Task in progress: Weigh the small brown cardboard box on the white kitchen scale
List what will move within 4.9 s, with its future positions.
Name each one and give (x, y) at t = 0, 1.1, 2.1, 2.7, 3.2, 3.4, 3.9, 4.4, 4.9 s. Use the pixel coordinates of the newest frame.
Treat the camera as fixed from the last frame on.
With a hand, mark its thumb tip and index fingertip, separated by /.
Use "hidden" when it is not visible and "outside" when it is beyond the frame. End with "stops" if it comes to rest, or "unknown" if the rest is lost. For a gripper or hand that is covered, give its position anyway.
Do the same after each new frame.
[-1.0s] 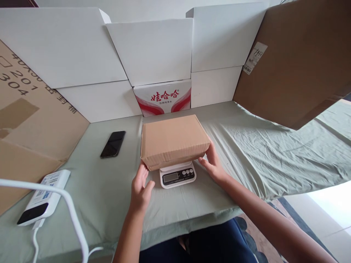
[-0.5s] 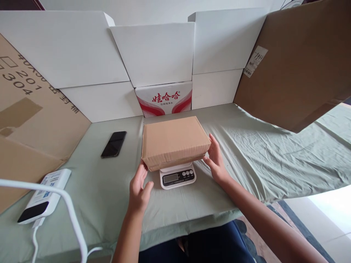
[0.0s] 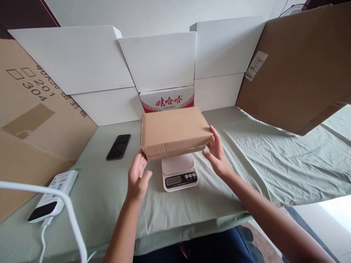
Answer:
small brown cardboard box: (175, 132) (171, 128) (180, 143) (178, 146) (178, 146) (178, 146) (176, 134) (171, 127) (172, 128)
left hand: (152, 168)/(145, 146) (151, 149)/(143, 133) (159, 181)/(154, 159) (158, 182)/(150, 160) (158, 182)/(149, 159) (158, 181)/(149, 159) (155, 170)/(147, 149) (156, 151)/(153, 139) (154, 151)/(148, 136)
right hand: (202, 150)/(209, 125) (190, 132)/(196, 120) (203, 162)/(211, 139) (201, 166)/(208, 141) (201, 165)/(210, 141) (202, 164)/(212, 141) (200, 150)/(209, 128) (188, 134)/(193, 121) (191, 133)/(197, 121)

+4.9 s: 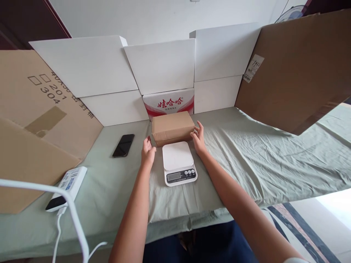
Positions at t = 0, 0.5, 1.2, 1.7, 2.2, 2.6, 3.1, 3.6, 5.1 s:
small brown cardboard box: (173, 128) (173, 128) (173, 128) (173, 125) (182, 143) (180, 144) (180, 144) (180, 144) (172, 127)
left hand: (156, 149)/(151, 136) (156, 149)/(149, 135) (159, 151)/(155, 137) (158, 155)/(150, 138) (161, 180)/(154, 160) (161, 178)/(153, 159) (161, 178)/(153, 159) (160, 177)/(151, 158) (159, 150)/(155, 136)
right hand: (191, 133)/(196, 122) (191, 133)/(194, 123) (188, 135)/(190, 123) (192, 138)/(196, 123) (205, 160)/(210, 142) (203, 159)/(206, 142) (202, 158)/(206, 140) (203, 157)/(209, 140) (187, 135)/(193, 122)

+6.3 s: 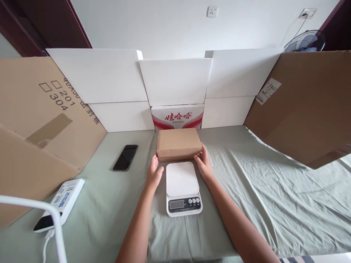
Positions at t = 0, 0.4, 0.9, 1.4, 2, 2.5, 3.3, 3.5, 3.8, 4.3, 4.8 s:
small brown cardboard box: (179, 145) (179, 144) (179, 144) (179, 151) (184, 168) (185, 168) (185, 168) (185, 167) (184, 166) (180, 143) (178, 145)
left hand: (163, 168)/(159, 153) (163, 168)/(159, 153) (163, 167)/(159, 152) (159, 184)/(152, 164) (160, 203)/(155, 181) (161, 204)/(155, 181) (162, 202)/(155, 180) (162, 202)/(156, 179) (161, 202)/(155, 180) (162, 164)/(159, 154) (159, 164)/(156, 154)
right hand: (195, 155)/(200, 143) (195, 155)/(199, 142) (195, 155)/(198, 142) (201, 167)/(205, 149) (206, 189)/(216, 166) (206, 188)/(216, 166) (211, 188)/(218, 167) (210, 188)/(217, 166) (209, 187)/(216, 166) (198, 155)/(203, 139) (197, 155)/(203, 141)

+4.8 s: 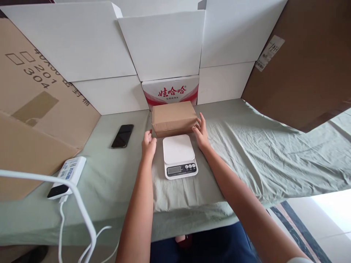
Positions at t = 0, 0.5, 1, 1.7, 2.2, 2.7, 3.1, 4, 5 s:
small brown cardboard box: (174, 119) (174, 119) (173, 115) (182, 137) (180, 136) (180, 137) (180, 136) (179, 137) (173, 120)
left hand: (156, 140)/(153, 131) (159, 138)/(157, 127) (158, 136)/(154, 125) (160, 164)/(153, 152) (160, 163)/(151, 150) (160, 163)/(151, 150) (160, 163)/(150, 148) (158, 165)/(148, 150) (155, 141)/(147, 127)
right hand: (192, 126)/(199, 113) (190, 127)/(196, 113) (191, 127)/(196, 112) (205, 153)/(214, 135) (202, 155)/(211, 135) (202, 155)/(211, 134) (201, 155)/(212, 135) (206, 153)/(215, 134) (194, 126)/(201, 114)

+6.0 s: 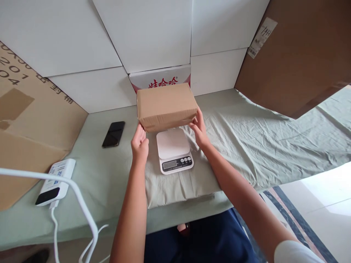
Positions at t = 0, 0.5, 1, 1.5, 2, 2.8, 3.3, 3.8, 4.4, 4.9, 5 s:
small brown cardboard box: (167, 107) (172, 130) (171, 131) (165, 105) (166, 114) (166, 109) (172, 131) (171, 131) (166, 110) stops
left hand: (152, 140)/(142, 122) (154, 164)/(143, 147) (149, 164)/(135, 148) (149, 144)/(142, 127) (146, 139)/(138, 124) (150, 141)/(141, 126) (150, 164)/(143, 150) (149, 164)/(140, 150) (150, 133)/(144, 120) (139, 136)/(130, 124) (142, 136)/(134, 123)
right hand: (191, 125)/(194, 106) (198, 148)/(204, 126) (204, 145)/(211, 124) (194, 123)/(197, 102) (189, 118)/(194, 106) (189, 127)/(195, 106) (196, 147)/(202, 125) (198, 145)/(203, 123) (188, 116)/(190, 100) (192, 116)/(197, 103) (189, 118)/(193, 105)

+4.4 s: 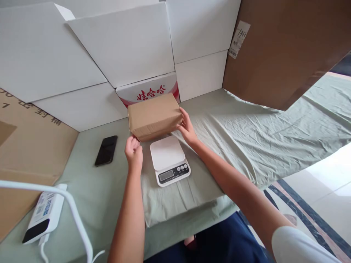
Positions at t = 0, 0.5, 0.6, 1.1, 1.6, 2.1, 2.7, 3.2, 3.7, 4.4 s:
small brown cardboard box: (155, 117) (157, 119) (157, 119) (152, 115) (160, 139) (159, 138) (157, 117) (157, 119) (155, 114) (160, 140)
left hand: (142, 142)/(134, 129) (131, 146)/(121, 136) (134, 146)/(125, 134) (141, 151)/(129, 138) (143, 175)/(133, 162) (143, 173)/(131, 160) (143, 141)/(138, 133) (133, 142)/(124, 133) (145, 141)/(133, 127) (144, 175)/(132, 162)
right hand: (176, 121)/(178, 104) (182, 120)/(186, 105) (179, 122)/(183, 108) (181, 134)/(184, 111) (188, 156)/(191, 131) (189, 153)/(191, 130) (178, 124)/(180, 109) (178, 125)/(181, 110) (178, 126)/(181, 108) (193, 154)/(195, 133)

